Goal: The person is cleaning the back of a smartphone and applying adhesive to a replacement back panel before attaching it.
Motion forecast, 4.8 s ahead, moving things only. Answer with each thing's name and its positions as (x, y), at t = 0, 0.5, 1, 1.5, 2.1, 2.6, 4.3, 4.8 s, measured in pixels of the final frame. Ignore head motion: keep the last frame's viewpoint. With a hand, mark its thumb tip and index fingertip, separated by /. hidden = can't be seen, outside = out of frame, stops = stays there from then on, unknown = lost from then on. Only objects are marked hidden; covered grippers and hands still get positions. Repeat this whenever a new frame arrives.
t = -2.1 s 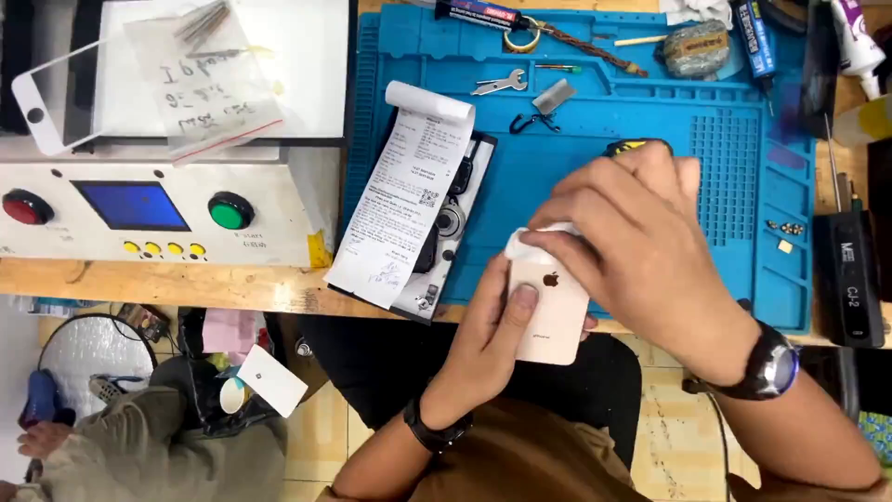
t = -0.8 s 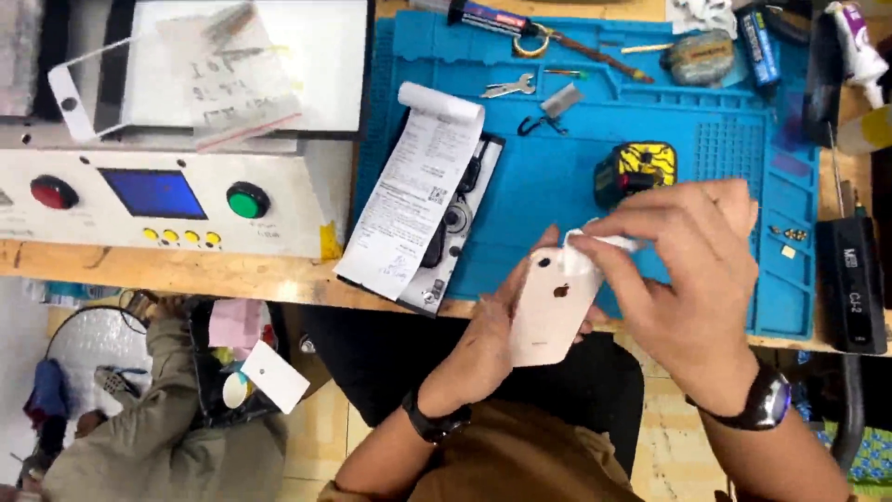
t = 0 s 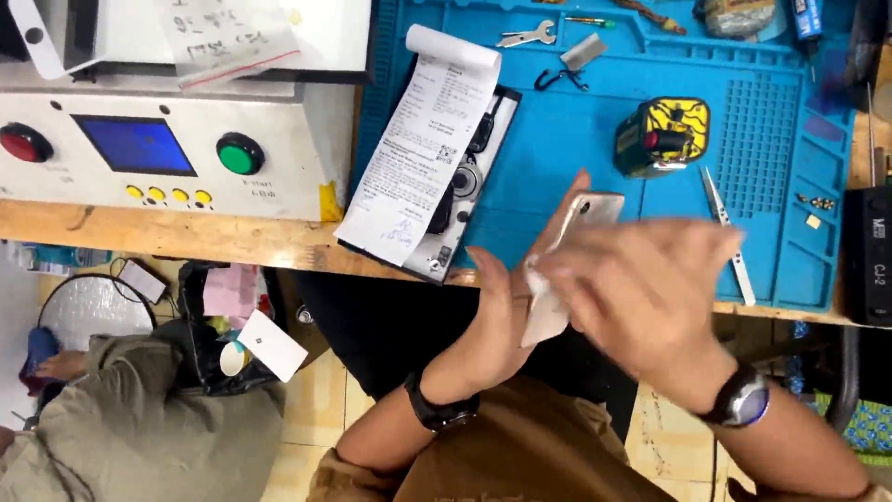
gold iPhone body: (569, 251) (576, 258) (558, 248) (545, 248) (545, 256) (541, 282) (574, 225) (563, 242)
phone back glass panel, pink with dark inner side: (571, 251) (578, 258) (560, 248) (546, 248) (545, 256) (541, 282) (574, 225) (563, 242)
small white cleaning tissue: (538, 279) (529, 301) (528, 326) (569, 326) (597, 324) (524, 245) hidden hidden
left hand: (472, 247)/(579, 200) (484, 240)/(567, 176) (505, 226)/(590, 227) (498, 228)/(538, 181) (490, 235)/(567, 211) (436, 261)/(543, 207) (604, 252)/(536, 166) (696, 495)/(660, 327)
right hand: (536, 268)/(556, 266) (542, 313)/(535, 307) (539, 333)/(529, 334) (580, 336)/(593, 324) (605, 336)/(606, 315) (531, 255)/(533, 246) unknown

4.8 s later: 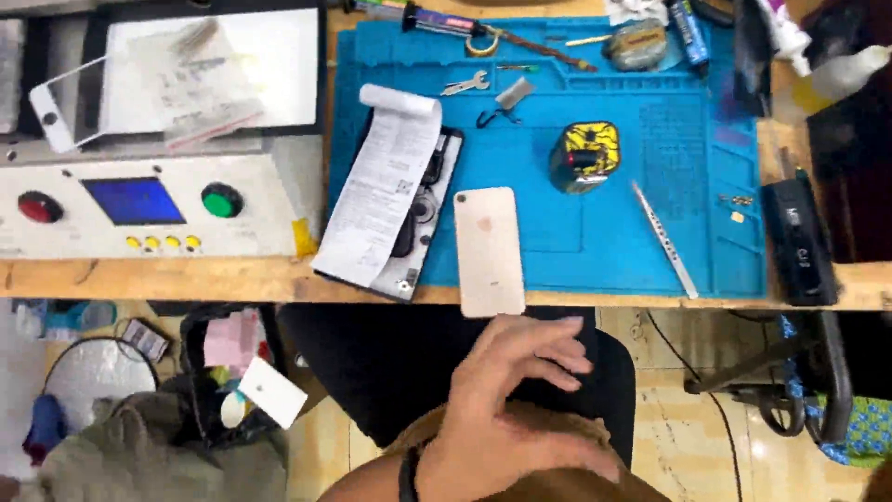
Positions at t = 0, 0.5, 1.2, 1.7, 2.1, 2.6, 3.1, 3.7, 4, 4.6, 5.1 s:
gold iPhone body: (489, 252) (489, 252) (508, 235) (539, 233) (500, 234) (496, 253) (503, 277) (512, 300) (496, 301) (500, 258) (492, 257)
phone back glass panel, pink with dark inner side: (489, 252) (489, 252) (508, 235) (539, 233) (500, 234) (496, 253) (503, 277) (514, 300) (501, 301) (504, 257) (494, 257)
small white cleaning tissue: hidden (535, 417) (584, 293) (592, 312) (542, 291) (532, 240) (539, 222) (501, 250) (500, 249) (469, 307) (485, 341)
left hand: (606, 455)/(569, 314) (531, 384)/(544, 370) (511, 274)/(470, 221) (537, 231)/(504, 204) (450, 238)/(474, 203) (419, 248)/(477, 197) (427, 269)/(515, 214) (432, 292)/(545, 333) (425, 300)/(539, 306) (410, 282)/(512, 234) (402, 263)/(485, 195)
right hand: (737, 407)/(727, 378) (522, 380)/(527, 394) (595, 325)/(597, 320) (593, 320)/(598, 305) (539, 300)/(546, 287) (525, 248)/(551, 249) (529, 230)/(553, 223) (502, 264)/(515, 254) (495, 264)/(509, 248) (472, 292)/(481, 297) (491, 335)/(494, 339)

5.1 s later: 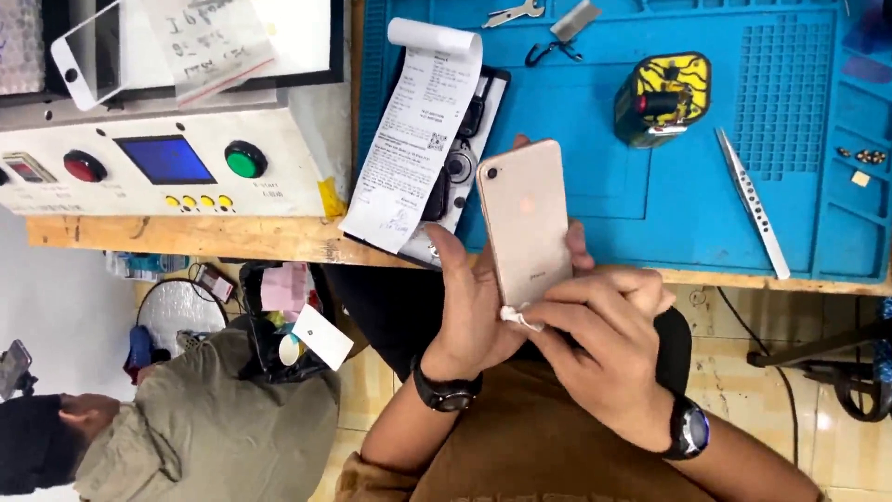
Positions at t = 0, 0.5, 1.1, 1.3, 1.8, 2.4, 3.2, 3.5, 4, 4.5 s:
gold iPhone body: (527, 226) (515, 220) (550, 266) (547, 284) (566, 310) (565, 322) (563, 318) (572, 277) (622, 268) (611, 221)
phone back glass panel, pink with dark inner side: (530, 226) (515, 220) (550, 266) (547, 284) (566, 310) (568, 322) (572, 318) (574, 280) (621, 272) hidden
small white cleaning tissue: (517, 317) (561, 304) (601, 260) (601, 273) (640, 253) (571, 250) (540, 367) (647, 177) (665, 155) (665, 155)
left hand: (425, 229)/(526, 149) (444, 215)/(569, 208) (468, 240)/(565, 181) (464, 254)/(576, 195) (477, 281)/(607, 245) (475, 299)/(596, 277) (471, 363)/(611, 276) (577, 326)/(598, 229) (627, 312)/(674, 218) (619, 238)/(633, 234)
right hand: (524, 311)/(528, 314) (573, 296)/(574, 302) (599, 259)/(624, 261) (592, 269)/(626, 270) (617, 258)/(656, 254) (571, 269)/(585, 249) (573, 372)/(553, 365) (677, 209)/(688, 168) (682, 273)/(671, 249) (668, 235)/(672, 211)

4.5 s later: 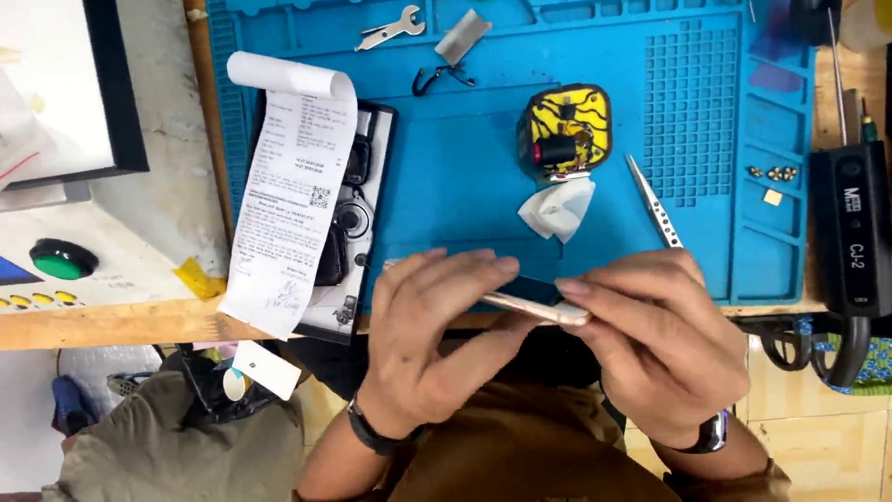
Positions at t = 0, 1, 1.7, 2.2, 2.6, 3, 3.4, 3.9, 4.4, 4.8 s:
gold iPhone body: (509, 300) (501, 295) (499, 301) (484, 298) (469, 274) (490, 257) (501, 256) (496, 252) (505, 252) (501, 295)
phone back glass panel, pink with dark inner side: hidden hidden hidden (484, 304) (471, 284) (498, 268) (508, 267) (504, 263) (512, 258) (512, 276)
left hand: (520, 318)/(533, 316) (514, 331)/(538, 326) (513, 332)/(532, 334) (497, 298)/(426, 304) (494, 281)/(391, 267) (483, 260)/(404, 262) (478, 251)/(415, 265) (472, 260)/(409, 268) (480, 275)/(440, 287) (454, 423)/(443, 260)
right hand: (570, 316)/(571, 287) (591, 326)/(575, 291) (584, 328)/(572, 301) (547, 326)/(530, 289) (565, 329)/(554, 269) (578, 299)/(581, 252) (592, 293)/(598, 240) (574, 298)/(596, 231) (503, 286)/(583, 198) (497, 306)/(570, 208)

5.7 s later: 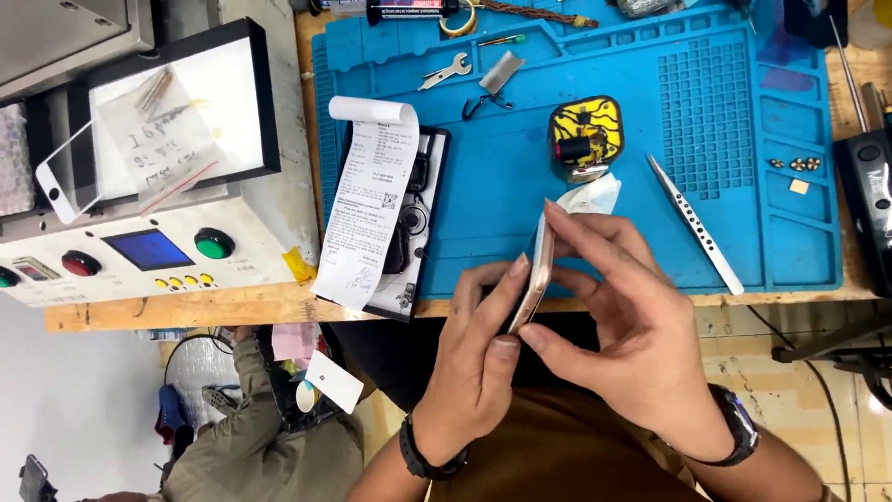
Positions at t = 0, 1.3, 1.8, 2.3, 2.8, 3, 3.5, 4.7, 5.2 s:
gold iPhone body: (531, 275) (530, 280) (527, 280) (526, 280) (521, 277) (475, 266) (476, 252) (481, 238) (490, 245)
phone back glass panel, pink with dark inner side: (539, 279) (537, 285) (535, 284) (542, 284) (545, 286) (581, 288) (639, 301) (599, 262) (599, 262)
left hand: (507, 336)/(521, 265) (503, 347)/(516, 275) (500, 347)/(509, 274) (501, 348)/(510, 280) (496, 345)/(495, 276) (458, 324)/(447, 255) (422, 284)/(433, 213) (534, 335)/(467, 248) (466, 344)/(433, 300)
right hand: (525, 327)/(552, 212) (524, 335)/(550, 227) (522, 332)/(548, 231) (523, 335)/(549, 234) (530, 326)/(558, 220) (573, 313)/(619, 197) (675, 244)/(609, 241) outside unknown

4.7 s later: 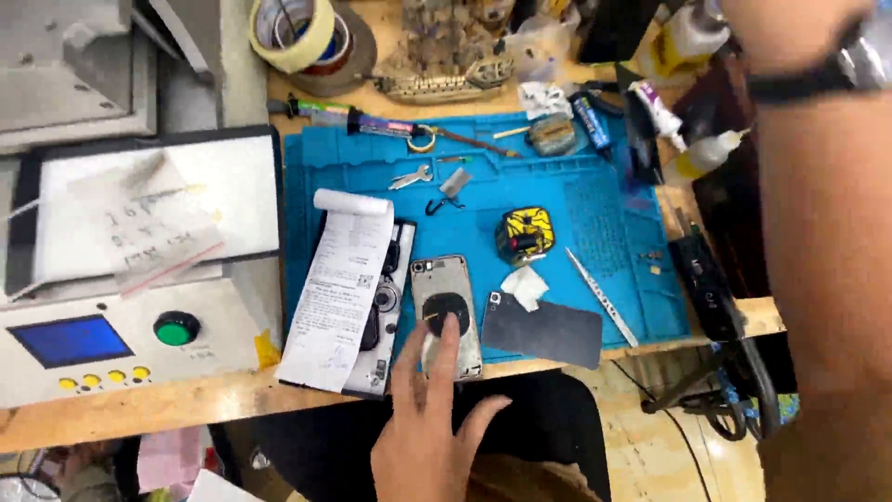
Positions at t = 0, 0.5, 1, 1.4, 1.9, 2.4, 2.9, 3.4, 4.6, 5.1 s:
phone back glass panel, pink with dark inner side: (542, 330) (542, 330) (542, 330) (542, 330) (542, 330) (542, 330) (551, 337) (635, 390) (553, 500) (552, 442)
green and white adhesive pen: hidden hidden hidden (519, 431) (562, 469) (636, 485) (606, 356) (712, 399) (689, 432) hidden
translucent purple pen cap: hidden hidden hidden (526, 393) (554, 452) hidden hidden hidden (475, 246) (475, 246)
left hand: (504, 396)/(450, 323) (457, 408)/(437, 368) (484, 446)/(482, 385) (522, 451)/(556, 429) outside/(489, 438) outside (461, 248)/(474, 250) (464, 284)/(436, 227) outside/(594, 425) (516, 459)/(572, 393)

